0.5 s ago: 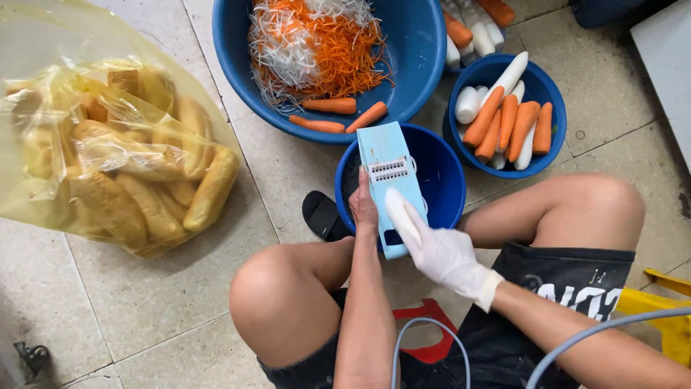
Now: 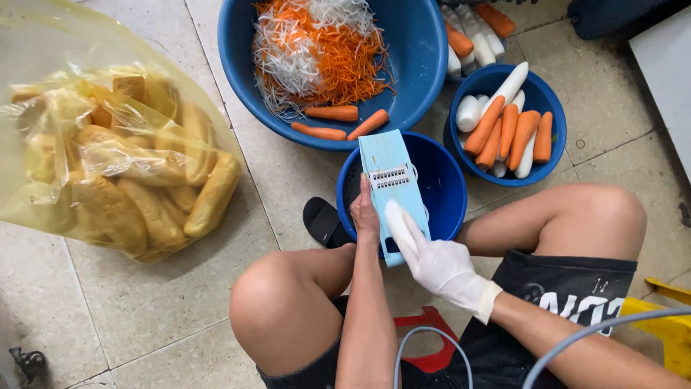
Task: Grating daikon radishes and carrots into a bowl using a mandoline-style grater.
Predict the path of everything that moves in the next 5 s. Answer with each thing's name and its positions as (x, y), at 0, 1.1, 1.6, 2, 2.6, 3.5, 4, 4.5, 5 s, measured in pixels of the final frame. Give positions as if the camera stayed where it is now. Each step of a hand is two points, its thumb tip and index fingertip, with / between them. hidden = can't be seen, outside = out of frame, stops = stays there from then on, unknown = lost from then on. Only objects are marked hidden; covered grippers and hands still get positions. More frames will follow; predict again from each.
white daikon radish piece: (398, 225) (386, 176) (387, 165) (426, 157) (408, 179) (394, 174) (402, 213) (404, 223) (393, 196)
right hand: (407, 237)/(387, 203) (393, 199)/(377, 166) (395, 193)/(384, 164) (441, 140)/(411, 161) (413, 173)/(420, 164) (392, 178)/(398, 148) (401, 207)/(401, 178) (402, 218)/(401, 190) (394, 208)/(394, 178)

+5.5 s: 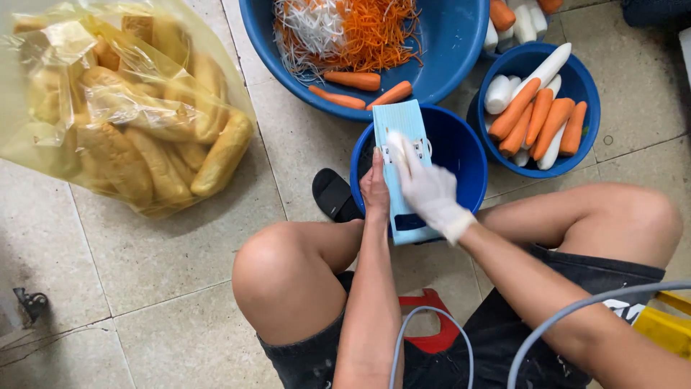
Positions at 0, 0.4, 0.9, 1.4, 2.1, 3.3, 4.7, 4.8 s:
white daikon radish piece: (398, 155) (407, 187) (399, 162) (399, 137) (403, 148) (402, 150) (413, 187) (414, 183)
right hand: (400, 169)/(403, 145) (407, 189)/(403, 162) (401, 172)/(402, 149) (400, 148)/(402, 129) (402, 152)/(399, 133) (403, 154)/(400, 150) (415, 194)/(424, 191) (415, 192)/(423, 188)

